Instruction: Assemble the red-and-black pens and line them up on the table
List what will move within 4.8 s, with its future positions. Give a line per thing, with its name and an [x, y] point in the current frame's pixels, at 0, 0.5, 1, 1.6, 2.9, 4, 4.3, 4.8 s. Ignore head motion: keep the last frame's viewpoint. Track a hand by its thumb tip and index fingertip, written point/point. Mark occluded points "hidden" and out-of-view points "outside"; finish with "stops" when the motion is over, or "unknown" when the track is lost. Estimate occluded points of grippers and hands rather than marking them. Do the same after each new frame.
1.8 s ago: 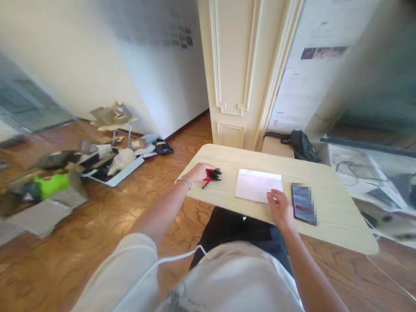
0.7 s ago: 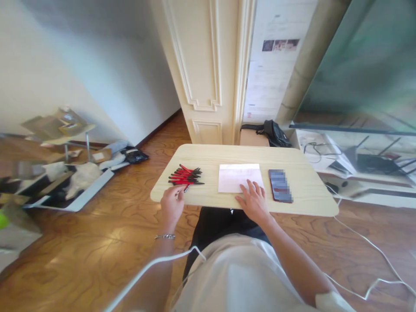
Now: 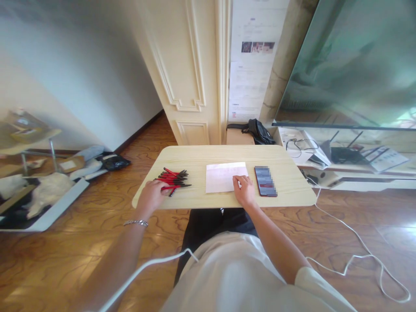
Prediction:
red-and-black pen (red barrel): [165, 187] [171, 182] [223, 184] [231, 190] [228, 189] [226, 187] [228, 197] [229, 199]
left hand: [169, 189]/[170, 187] [170, 188]/[170, 186] [226, 191]/[223, 189] [221, 190]/[223, 190] [225, 188]/[226, 188] [231, 186]/[230, 191] stops
right hand: [236, 179]/[233, 178] [236, 179]/[233, 178] [228, 175]/[227, 176] [223, 177]/[227, 174] [225, 175]/[230, 176] [225, 173]/[224, 179] [229, 172]/[224, 176] [229, 174]/[226, 177]

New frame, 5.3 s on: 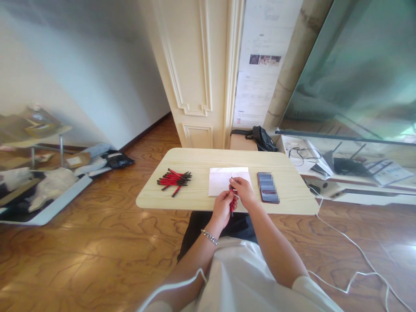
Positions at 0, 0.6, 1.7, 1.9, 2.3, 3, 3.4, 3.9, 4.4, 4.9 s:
red-and-black pen (red barrel): [233, 204] [231, 204] [229, 205] [229, 205] [226, 208] [223, 205] [228, 208] [225, 207] [230, 208] [227, 209]
black pen grip and tip section: hidden hidden hidden hidden [230, 175] [222, 182] stops
left hand: [234, 192]/[235, 195] [233, 192]/[233, 193] [233, 194]/[233, 190] [233, 195]/[233, 191] [231, 198]/[231, 194] [226, 195]/[226, 191] [232, 198]/[231, 195] [229, 196]/[229, 193] [234, 198]/[234, 195] [230, 197]/[230, 194]
right hand: [232, 179]/[230, 183] [231, 179]/[228, 182] [231, 182]/[228, 181] [230, 181]/[228, 180] [229, 172]/[228, 174] [225, 177]/[225, 183] [230, 174]/[231, 181] [227, 178]/[229, 183] [233, 185]/[231, 188] [231, 180]/[232, 183]

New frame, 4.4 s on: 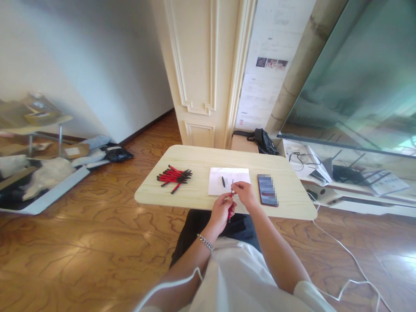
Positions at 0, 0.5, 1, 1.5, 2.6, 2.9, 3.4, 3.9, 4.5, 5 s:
red-and-black pen (red barrel): [230, 208] [226, 208] [229, 207] [231, 206] [228, 202] [232, 202] [242, 182] [239, 181] stops
left hand: [235, 199]/[234, 196] [230, 197]/[230, 194] [232, 196]/[230, 189] [233, 196]/[231, 190] [229, 194]/[229, 193] [232, 194]/[231, 195] [229, 194]/[227, 192] [216, 191]/[216, 190] [210, 186]/[210, 185] [211, 188]/[210, 187]
right hand: [233, 185]/[232, 188] [232, 180]/[233, 184] [233, 187]/[229, 190] [233, 192]/[229, 194] [238, 186]/[237, 186] [234, 201]/[234, 200] [243, 183]/[243, 184] [247, 185]/[244, 186] [248, 184]/[245, 182] [236, 177]/[240, 179]

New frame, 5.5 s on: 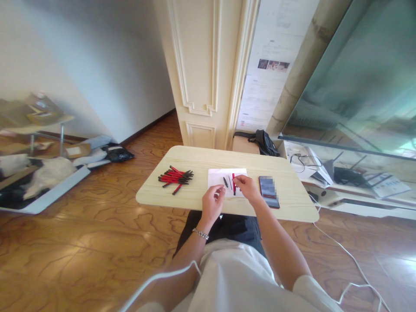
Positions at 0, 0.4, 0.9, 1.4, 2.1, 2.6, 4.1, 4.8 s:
red-and-black pen (red barrel): [234, 184] [226, 186] [226, 187] stops

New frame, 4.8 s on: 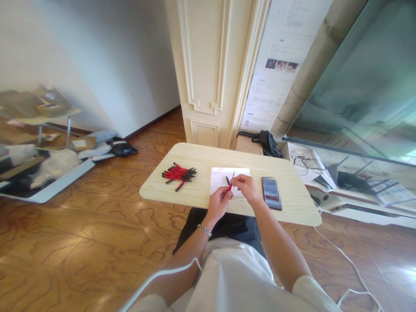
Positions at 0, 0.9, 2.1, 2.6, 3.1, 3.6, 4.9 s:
black pen grip and tip section: [228, 181] [228, 181] [228, 181] [228, 181] [228, 181] [233, 178] [234, 174]
right hand: [232, 180]/[232, 183] [231, 180]/[229, 180] [237, 164]/[235, 165] [235, 168]/[235, 167] [233, 175]/[234, 171] [232, 179]/[234, 180] [235, 172]/[234, 169]

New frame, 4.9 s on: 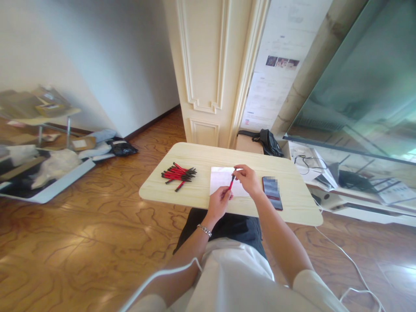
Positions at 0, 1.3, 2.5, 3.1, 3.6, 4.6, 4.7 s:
red-and-black pen (red barrel): [231, 185] [233, 190] [236, 194] [235, 195] [235, 195] [224, 186] [226, 188]
black pen grip and tip section: [234, 175] [237, 177] [238, 181] [238, 186] [239, 187] [215, 183] [217, 187]
left hand: [231, 191]/[232, 190] [236, 195]/[234, 195] [238, 196]/[238, 198] [239, 199]/[237, 200] [238, 200]/[235, 202] [232, 188]/[229, 188] [234, 189]/[232, 189]
right hand: [235, 172]/[234, 169] [232, 179]/[235, 183] [239, 178]/[233, 180] [236, 180]/[234, 183] [235, 180]/[235, 186] [237, 190]/[235, 189] [238, 190]/[237, 189]

